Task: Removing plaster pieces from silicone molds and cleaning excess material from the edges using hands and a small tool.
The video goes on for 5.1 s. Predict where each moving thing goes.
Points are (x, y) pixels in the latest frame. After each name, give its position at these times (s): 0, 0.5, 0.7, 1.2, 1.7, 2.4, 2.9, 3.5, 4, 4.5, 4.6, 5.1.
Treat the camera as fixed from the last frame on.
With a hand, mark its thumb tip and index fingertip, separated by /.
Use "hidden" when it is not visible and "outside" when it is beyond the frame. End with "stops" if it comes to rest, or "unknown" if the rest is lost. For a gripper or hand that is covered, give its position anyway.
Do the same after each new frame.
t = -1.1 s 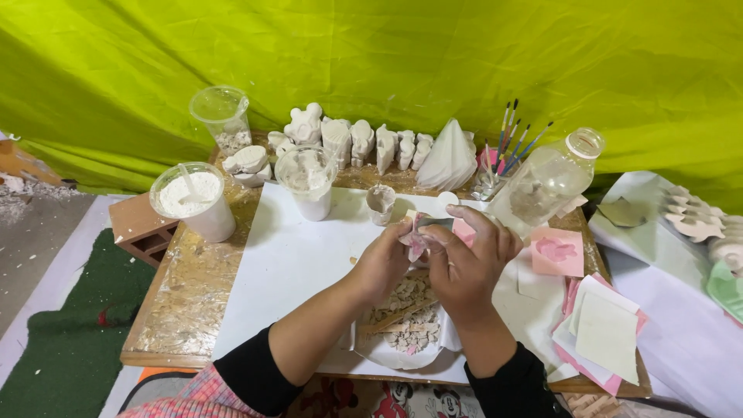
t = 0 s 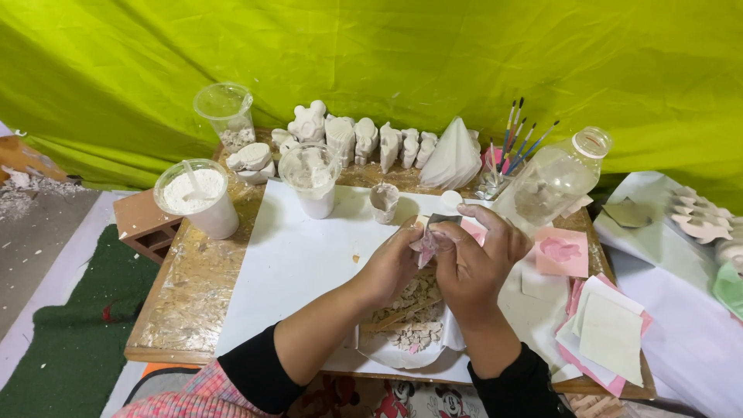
pink and white plaster star: (425, 244) (415, 232) (424, 246) (425, 248) (422, 247) (421, 248) (412, 235) (412, 237) (411, 226) (413, 233) (413, 229) (412, 235)
small gray sandpaper piece: (443, 222) (431, 229) (439, 224) (443, 220) (437, 223) (438, 224) (427, 226) (435, 224) (421, 239) (445, 222) (429, 231) (441, 225)
left hand: (421, 228)/(433, 215) (411, 229)/(427, 217) (421, 231)/(436, 218) (423, 232)/(442, 219) (421, 231)/(441, 220) (422, 231)/(444, 223) (407, 223)/(430, 213) (409, 221)/(432, 213) (401, 214)/(426, 217) (406, 214)/(429, 211) stops
right hand: (437, 226)/(436, 229) (423, 235)/(421, 237) (437, 231)/(435, 233) (441, 226)/(439, 229) (437, 233)/(437, 236) (438, 232)/(437, 233) (427, 239)/(427, 241) (433, 233)/(431, 236) (412, 245)/(412, 246) (434, 231)/(432, 232) (418, 240)/(418, 241) (429, 232)/(429, 234)

